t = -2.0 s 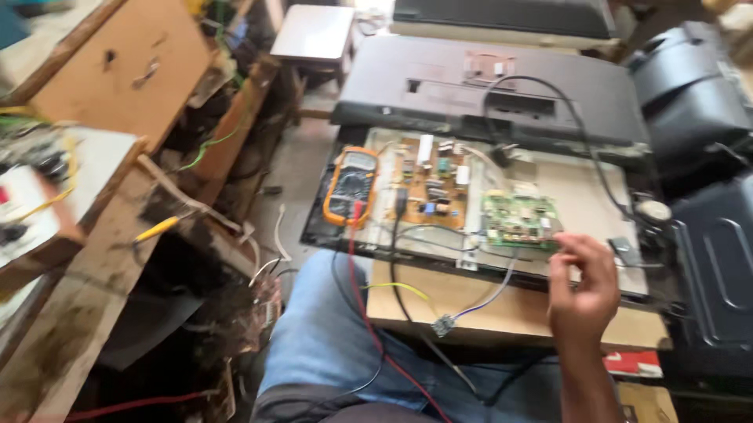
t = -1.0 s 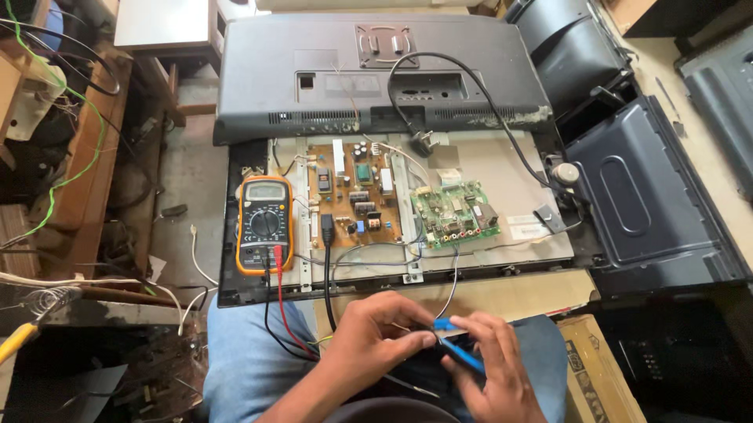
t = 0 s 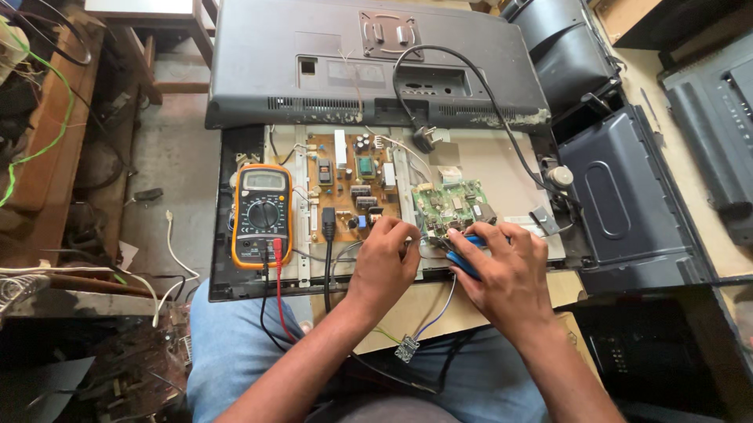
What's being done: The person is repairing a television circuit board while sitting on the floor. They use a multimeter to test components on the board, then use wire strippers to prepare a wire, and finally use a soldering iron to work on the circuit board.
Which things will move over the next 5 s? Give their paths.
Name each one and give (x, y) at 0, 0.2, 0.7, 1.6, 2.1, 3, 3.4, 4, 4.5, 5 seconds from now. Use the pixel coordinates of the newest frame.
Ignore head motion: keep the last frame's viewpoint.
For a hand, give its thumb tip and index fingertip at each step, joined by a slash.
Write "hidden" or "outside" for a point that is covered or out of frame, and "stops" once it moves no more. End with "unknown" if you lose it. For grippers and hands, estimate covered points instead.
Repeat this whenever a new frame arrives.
blue-handled wire cutters: (461, 250) (461, 248) (460, 244) (455, 248) (459, 250) (450, 248) (459, 250) (528, 362) (467, 393) (490, 370)
thin grey wire pair: (412, 241) (416, 237) (413, 243) (411, 240) (414, 238) (407, 235) (403, 237) (371, 288) (380, 309) (375, 304)
left hand: (417, 243)/(415, 235) (419, 243)/(414, 230) (421, 245)/(416, 241) (417, 239)/(412, 237) (414, 234)/(408, 232) (413, 232)/(407, 232) (412, 231)/(407, 231) (423, 321)/(422, 309) (420, 358)/(419, 351) (419, 344)/(417, 338)
right hand: (456, 273)/(452, 235) (455, 269)/(449, 230) (452, 266)/(447, 227) (451, 262)/(456, 234) (456, 265)/(451, 223) (450, 264)/(447, 228) (454, 261)/(462, 230) (525, 373)/(514, 338) outside/(444, 393) (486, 391)/(470, 346)

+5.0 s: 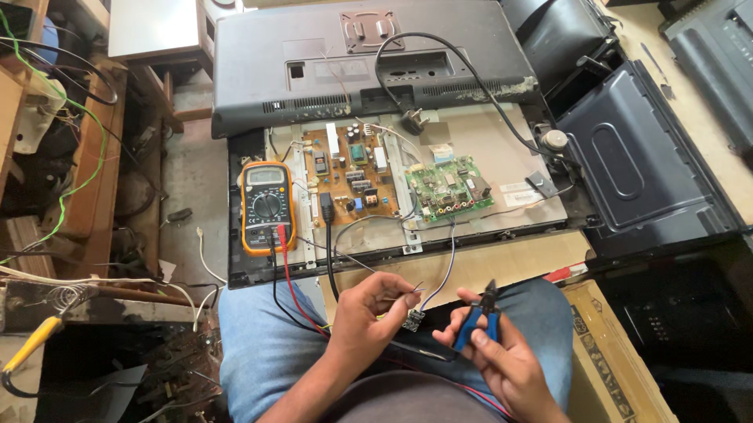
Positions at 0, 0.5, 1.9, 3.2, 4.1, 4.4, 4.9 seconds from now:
blue-handled wire cutters: (482, 316) (467, 328) (436, 318) (433, 318) (434, 316) (432, 316) (428, 321)
thin grey wire pair: (367, 267) (355, 248) (370, 261) (377, 261) (374, 262) stops
left hand: (410, 298)/(409, 293) (426, 265)/(434, 251) (415, 303)/(409, 297) (399, 295)/(402, 295) (406, 297)/(410, 289) (405, 298)/(409, 289) (408, 307)/(403, 299)
right hand: (478, 334)/(463, 298) (447, 335)/(442, 327) (422, 322)/(423, 298) (419, 325)/(422, 294) (417, 322)/(420, 292) (416, 321)/(420, 294) (414, 324)/(415, 301)

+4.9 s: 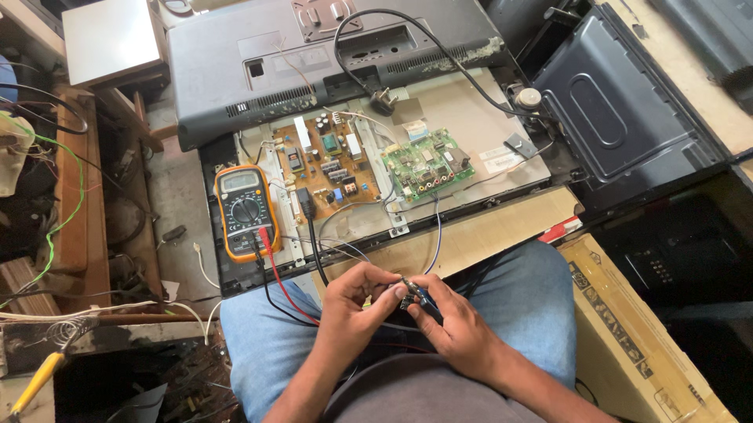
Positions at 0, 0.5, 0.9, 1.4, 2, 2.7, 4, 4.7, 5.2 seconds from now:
blue-handled wire cutters: (424, 302) (421, 299) (425, 294) (460, 329) (482, 326) (475, 220) (475, 248) (479, 252) (480, 253)
thin grey wire pair: (358, 254) (348, 257) (345, 259) (379, 243) (379, 243) hidden hidden hidden hidden
thin dark speaker wire: (497, 174) (497, 174) (497, 174) (497, 174) (493, 181) (484, 186) (487, 185) (491, 183) (495, 182)
left hand: (401, 292)/(396, 284) (399, 286)/(389, 292) (400, 281)/(387, 290) (408, 284)/(390, 248) (406, 211)/(401, 201) (431, 236)/(432, 229) (447, 231)/(449, 225) (453, 233)/(453, 229) (464, 238)/(457, 234)
right hand: (409, 308)/(408, 284) (409, 306)/(408, 284) (413, 301)/(416, 279) (454, 344)/(448, 302) (489, 349)/(477, 299) (449, 230)/(457, 220) (459, 251)/(464, 220) (464, 251)/(467, 224) (463, 251)/(466, 233)

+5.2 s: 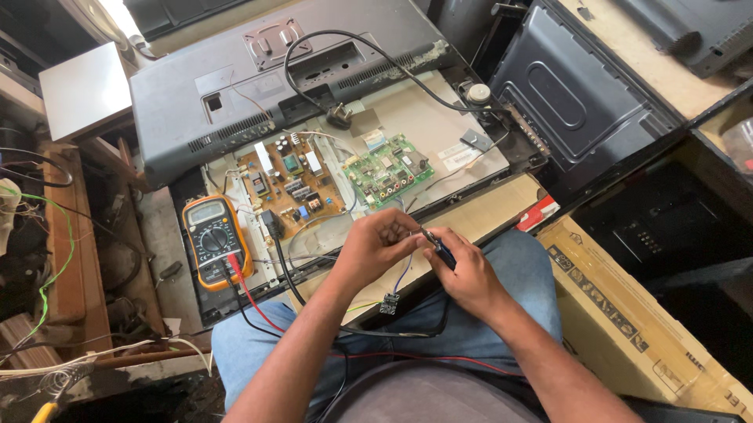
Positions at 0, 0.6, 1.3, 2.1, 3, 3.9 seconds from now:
blue-handled wire cutters: (441, 250) (445, 244) (460, 273) (450, 265) (448, 267) (448, 256)
thin grey wire pair: hidden hidden (378, 237) (426, 242) (426, 244) (437, 228)
left hand: (422, 237)/(416, 235) (435, 232)/(421, 230) (383, 241)/(382, 226) (424, 248)/(426, 243) (426, 250)/(426, 247) (446, 232)/(436, 232)
right hand: (423, 250)/(427, 233) (431, 241)/(435, 227) (444, 274)/(446, 250) (435, 266)/(439, 240) (436, 266)/(439, 246) (438, 253)/(441, 235)

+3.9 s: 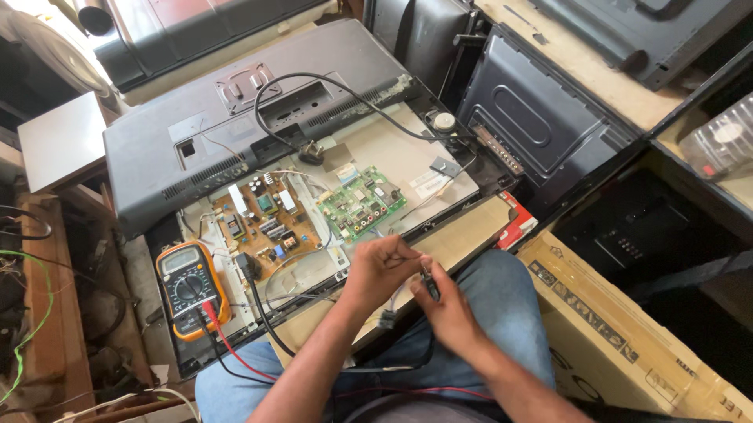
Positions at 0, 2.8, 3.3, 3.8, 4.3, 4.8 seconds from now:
blue-handled wire cutters: (429, 283) hidden hidden (449, 251) stops
thin grey wire pair: (412, 258) (319, 314) stops
left hand: (423, 261)/(414, 261) outside unknown

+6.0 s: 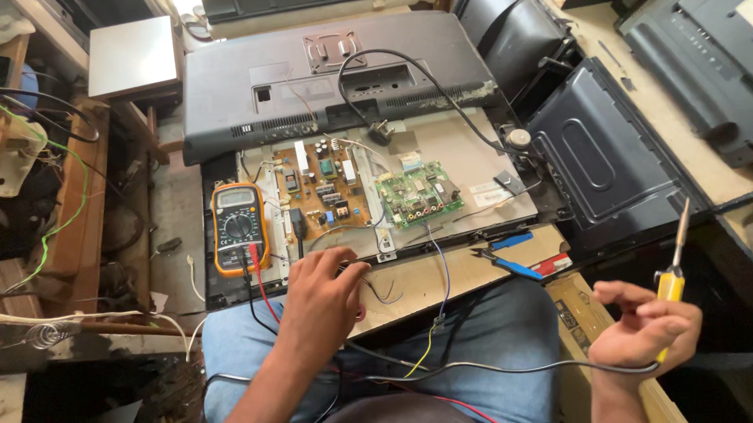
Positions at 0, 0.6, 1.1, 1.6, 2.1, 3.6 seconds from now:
yellow soldering iron: (671, 291) (558, 186) (567, 188) (481, 284) (447, 282) (20, 340)
small grey metal plate: (509, 182) (510, 187) (517, 186) (414, 295) hidden hidden
thin grey wire pair: (372, 286) (337, 274) (353, 281) (373, 302) (338, 291) hidden
left hand: (365, 292)/(370, 269) (393, 309)/(388, 305) (348, 286)/(347, 276) (368, 306)/(365, 296) (365, 306)/(361, 305) (22, 345)/(7, 344)
right hand: (666, 318)/(637, 310) (504, 203)/(534, 196) (519, 199)/(540, 192) (428, 313)/(465, 306) (403, 302)/(431, 299) (641, 386)/(644, 366)

